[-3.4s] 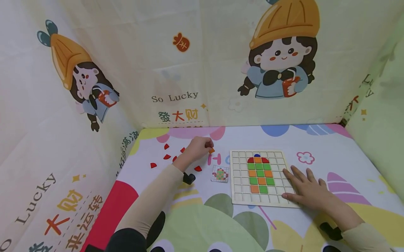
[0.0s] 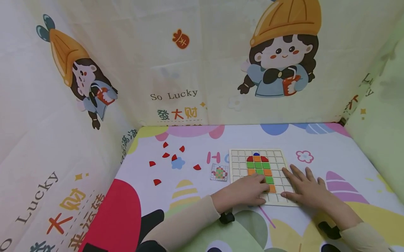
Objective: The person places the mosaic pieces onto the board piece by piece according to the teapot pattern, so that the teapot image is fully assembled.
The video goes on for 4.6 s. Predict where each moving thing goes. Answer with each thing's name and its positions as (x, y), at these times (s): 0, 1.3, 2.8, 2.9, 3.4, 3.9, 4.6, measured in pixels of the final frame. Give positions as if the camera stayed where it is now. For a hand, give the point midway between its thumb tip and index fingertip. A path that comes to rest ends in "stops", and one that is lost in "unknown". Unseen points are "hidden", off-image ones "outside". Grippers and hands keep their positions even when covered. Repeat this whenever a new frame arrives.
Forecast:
red quarter-circle tile: (197, 167) (197, 167) (199, 168) (200, 168) (209, 169) (227, 171) (256, 177)
left hand: (268, 199) (197, 168) (198, 171) (199, 171) (209, 170) (228, 171) (259, 178)

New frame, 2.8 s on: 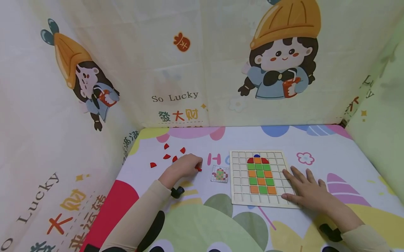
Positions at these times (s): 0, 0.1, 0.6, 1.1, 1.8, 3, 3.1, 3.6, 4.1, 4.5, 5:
red quarter-circle tile: (199, 169) (201, 169) (209, 170) (227, 172) (256, 179) (283, 189) (284, 191) (282, 190) stops
left hand: (198, 172) (200, 172) (209, 171) (228, 172) (260, 180) (283, 191) (283, 191) (288, 195) (284, 191) (277, 193) (269, 201)

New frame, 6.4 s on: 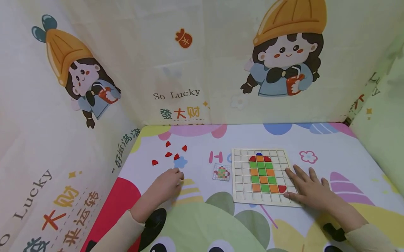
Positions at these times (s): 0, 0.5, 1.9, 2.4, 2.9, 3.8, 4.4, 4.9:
red quarter-circle tile: hidden hidden (151, 202) (172, 191) (189, 181) (237, 170) (268, 176) (289, 181)
left hand: (181, 185) (162, 184) (151, 209) (175, 198) (192, 186) (238, 172) (270, 174) (290, 178)

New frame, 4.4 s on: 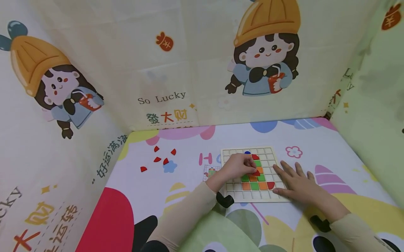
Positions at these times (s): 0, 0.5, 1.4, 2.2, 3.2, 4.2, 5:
red quarter-circle tile: (256, 173) (276, 176) (276, 172) (276, 177) stops
left hand: (257, 171) (277, 174) (280, 170) (278, 176) (267, 169) (198, 152) (173, 153)

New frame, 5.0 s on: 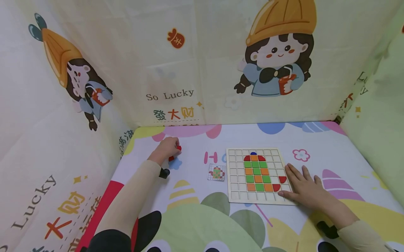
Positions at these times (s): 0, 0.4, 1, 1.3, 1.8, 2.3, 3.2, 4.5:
red quarter-circle tile: (179, 148) (181, 148) (185, 148) (191, 146) (209, 150) (227, 154) (255, 160) (281, 172)
left hand: (178, 151) (179, 151) (185, 147) (191, 145) (208, 149) (226, 151) (255, 157) (283, 170)

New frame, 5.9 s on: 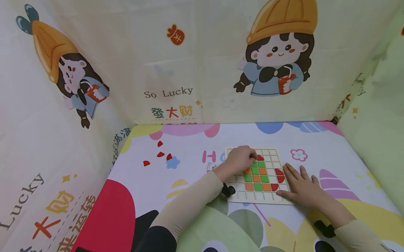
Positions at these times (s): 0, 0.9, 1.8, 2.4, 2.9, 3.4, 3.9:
red quarter-circle tile: (169, 157) (169, 157) (169, 157) (171, 154) (176, 149) (186, 146) (189, 145)
left hand: (256, 160) (214, 157) (166, 156) (170, 158) (176, 153) (183, 146) (189, 145)

